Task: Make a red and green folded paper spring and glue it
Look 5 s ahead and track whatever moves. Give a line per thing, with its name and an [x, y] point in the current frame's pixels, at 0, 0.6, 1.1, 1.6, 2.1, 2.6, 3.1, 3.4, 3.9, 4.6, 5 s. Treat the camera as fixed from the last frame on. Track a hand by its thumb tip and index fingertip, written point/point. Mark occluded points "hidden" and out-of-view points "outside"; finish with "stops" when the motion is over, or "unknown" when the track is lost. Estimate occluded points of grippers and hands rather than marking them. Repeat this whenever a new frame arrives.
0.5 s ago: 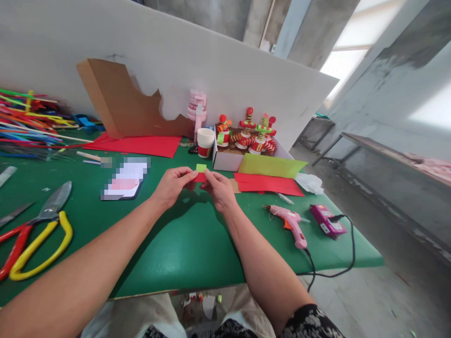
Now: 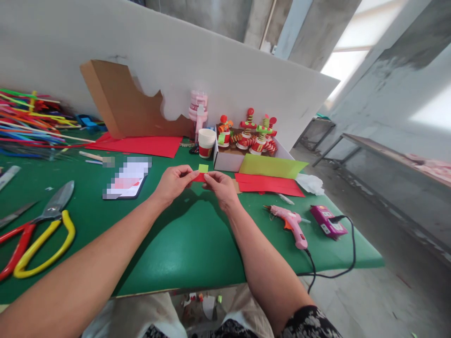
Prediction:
left hand: [201, 171]/[193, 182] [205, 175]/[198, 181] [204, 177]/[197, 184] [197, 164]/[194, 174] [204, 177]/[198, 181] [207, 183]/[200, 187] [206, 178]/[198, 183] [205, 176]/[198, 179] [206, 176]/[199, 181] [200, 170]/[195, 179] [203, 175]/[196, 176]

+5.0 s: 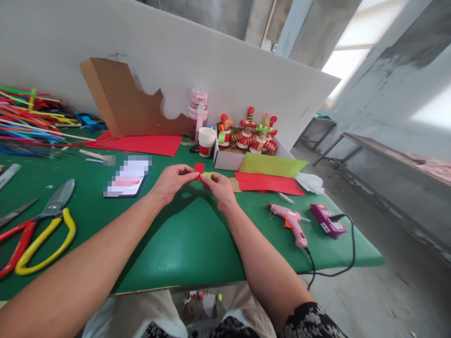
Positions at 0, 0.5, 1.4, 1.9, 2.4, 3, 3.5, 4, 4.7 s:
left hand: [203, 173]/[197, 175] [203, 174]/[195, 174] [202, 173]/[196, 175] [196, 163]/[192, 170] [198, 166]/[193, 175] [204, 174]/[197, 179] [207, 178]/[199, 179] [204, 177]/[197, 178] [204, 176]/[195, 177]
right hand: [199, 173]/[201, 179] [198, 175]/[201, 179] [195, 176]/[201, 181] [195, 177]/[203, 184] [194, 180]/[201, 185] [201, 172]/[204, 176] [210, 163]/[207, 174] [212, 163]/[209, 173] [201, 171]/[203, 175]

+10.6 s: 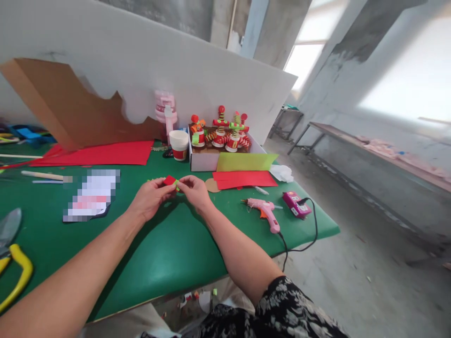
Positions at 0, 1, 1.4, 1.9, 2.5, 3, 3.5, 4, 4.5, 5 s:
pink hot glue gun: [265, 210] [268, 212] [246, 200] [212, 192] [207, 191] stops
right hand: [174, 182]/[180, 184] [270, 220]/[275, 222] [246, 203]/[240, 207] [205, 201]/[205, 201] [203, 201]/[200, 195] [203, 200]/[200, 193] stops

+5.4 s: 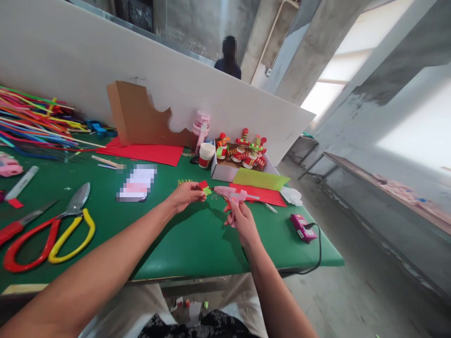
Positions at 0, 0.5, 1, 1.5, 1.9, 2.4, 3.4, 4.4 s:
red and green folded paper spring: [205, 188] [203, 186] [205, 189] [203, 182] [195, 174] [205, 185] [204, 187] [207, 189]
pink hot glue gun: [233, 197] [240, 200] [272, 218] [272, 222] stops
left hand: [209, 195]/[205, 191] [207, 193]/[205, 188] [207, 195]/[204, 191] [207, 188]/[202, 185] [199, 179]/[192, 178] [208, 190]/[203, 186] [207, 187]/[203, 187] [204, 189]/[210, 187]
right hand: [231, 199]/[228, 206] [238, 201]/[234, 207] [265, 219]/[267, 230] [215, 189]/[216, 190] [214, 185]/[216, 193] [203, 190]/[204, 190] [201, 190]/[204, 192] [205, 189]/[208, 192]

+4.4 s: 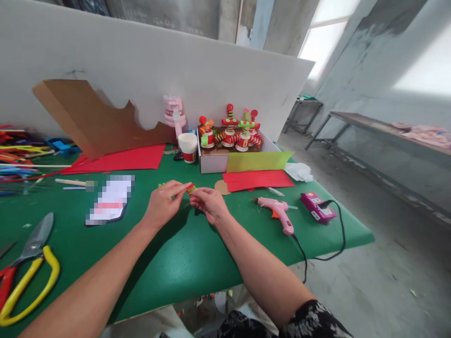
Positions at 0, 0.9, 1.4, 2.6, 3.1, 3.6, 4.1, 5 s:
red and green folded paper spring: [191, 189] [194, 190] [190, 187] [188, 189] [190, 192] [186, 192] [188, 191] [181, 194]
left hand: [186, 190]/[195, 186] [184, 191]/[196, 186] [191, 186]/[188, 192] [191, 188]/[184, 201] [195, 194]/[183, 205] [186, 182]/[184, 196] [190, 185]/[186, 193] [185, 184]/[182, 191]
right hand: [189, 189]/[193, 192] [194, 184]/[196, 190] [187, 188]/[191, 188] [188, 186]/[193, 191] [187, 186]/[194, 195] [186, 193]/[191, 196] [183, 191]/[191, 194] [193, 181]/[184, 192]

